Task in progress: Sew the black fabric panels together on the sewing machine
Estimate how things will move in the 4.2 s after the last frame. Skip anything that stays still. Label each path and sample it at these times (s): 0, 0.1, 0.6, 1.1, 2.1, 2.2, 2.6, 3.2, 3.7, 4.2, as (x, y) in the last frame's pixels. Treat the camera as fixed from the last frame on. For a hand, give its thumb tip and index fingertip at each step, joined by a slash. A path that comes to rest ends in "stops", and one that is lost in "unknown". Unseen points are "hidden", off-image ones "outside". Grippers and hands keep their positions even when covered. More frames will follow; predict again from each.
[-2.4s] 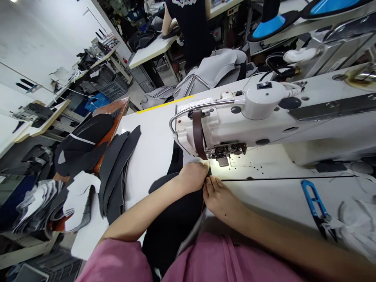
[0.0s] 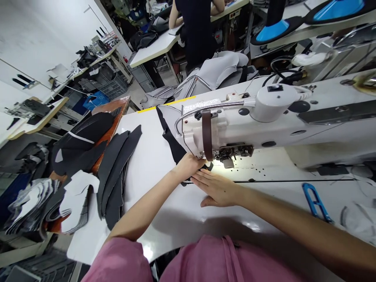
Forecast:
black and gray panel with white backing: (177, 141) (176, 140) (169, 139) (167, 138) (124, 155) (136, 170) (163, 187) (187, 183) (195, 181) (195, 180)
small white-backed black fabric piece: (77, 192) (77, 192) (77, 192) (77, 192) (66, 203) (67, 203) (75, 201) (173, 167) (182, 162) (182, 161)
right hand: (201, 207)/(192, 180) (197, 205)/(190, 177) (190, 191)/(188, 168) (191, 185)/(187, 169) (144, 155)/(139, 154) (158, 161)/(147, 159) (187, 191)/(184, 198) (204, 181)/(199, 176) (215, 178)/(209, 172) (216, 179)/(208, 173)

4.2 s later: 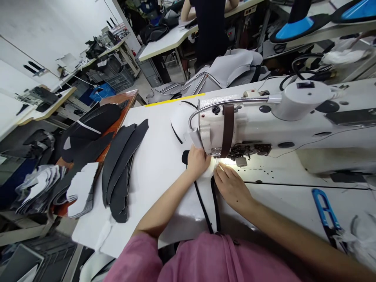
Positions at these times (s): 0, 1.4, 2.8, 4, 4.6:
black and gray panel with white backing: (201, 176) (200, 163) (198, 146) (169, 151) (173, 145)
small white-backed black fabric piece: (189, 157) (204, 165) (200, 163) (192, 173) (194, 169)
left hand: (207, 154)/(207, 152) (215, 179)/(221, 180) (208, 167)/(215, 165) (211, 172)/(213, 168) (217, 176)/(216, 170)
right hand: (223, 178)/(215, 171) (219, 196)/(213, 183) (216, 187)/(214, 176) (231, 176)/(222, 179) (225, 177)/(219, 180)

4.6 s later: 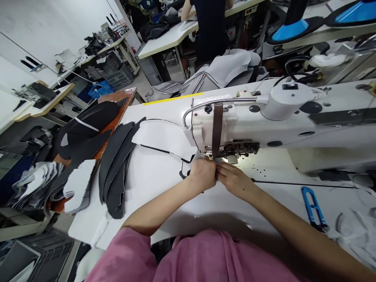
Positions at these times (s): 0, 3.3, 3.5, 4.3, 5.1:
black and gray panel with orange piping: hidden hidden (121, 182) (159, 193) (171, 214)
black crescent fabric piece: (115, 161) (115, 161) (115, 161) (124, 161) (155, 173)

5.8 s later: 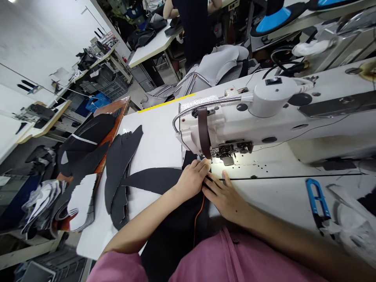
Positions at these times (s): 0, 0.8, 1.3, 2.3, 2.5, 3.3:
black and gray panel with orange piping: (178, 222) (179, 223) (182, 221) (182, 218) (181, 216) (185, 186)
black crescent fabric piece: (157, 179) (164, 178) (165, 177) (174, 176) (176, 176) (183, 177)
right hand: (212, 194)/(202, 189) (212, 196)/(203, 186) (215, 197)/(205, 184) (212, 196)/(206, 188) (213, 194)/(207, 186) (216, 196)/(211, 197)

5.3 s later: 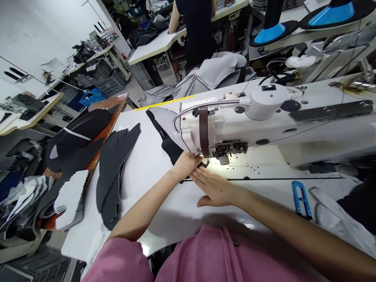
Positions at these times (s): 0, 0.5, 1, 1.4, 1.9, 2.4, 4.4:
black and gray panel with orange piping: (173, 139) (165, 139) (161, 140) (152, 144) (169, 147) (139, 211) hidden
small white-backed black fabric piece: (71, 196) (71, 196) (71, 196) (71, 196) (74, 196) (78, 193) (60, 190)
right hand: (197, 208)/(189, 175) (187, 197)/(186, 168) (188, 191)/(187, 167) (166, 179)/(156, 164) (160, 134)/(166, 130) (132, 185)/(124, 191) unknown

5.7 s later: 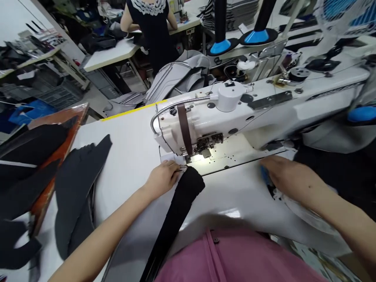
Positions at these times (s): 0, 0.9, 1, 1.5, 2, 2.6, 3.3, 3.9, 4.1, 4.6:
black and gray panel with orange piping: (162, 219) (154, 224) (154, 225) (153, 226) (62, 170) (143, 135) (164, 168) (173, 163) (172, 161) (173, 167)
blue thread snips: (266, 175) (232, 170) (212, 168) (194, 169) (231, 177) stops
left hand: (177, 172)/(180, 173) (162, 184)/(162, 177) (161, 185)/(161, 177) (145, 210)/(143, 200) (57, 169)/(25, 164) (131, 179)/(128, 169) (176, 162)/(172, 156) (182, 156)/(181, 151) (182, 156)/(181, 154) (167, 173)/(168, 158)
right hand: (272, 167)/(259, 167) (228, 173)/(224, 167) (210, 173)/(206, 164) (197, 168)/(187, 163) (200, 189)/(194, 181) (147, 173)/(134, 171) (189, 181)/(184, 183) (195, 173)/(190, 174) (194, 176)/(187, 171) (188, 187)/(183, 173)

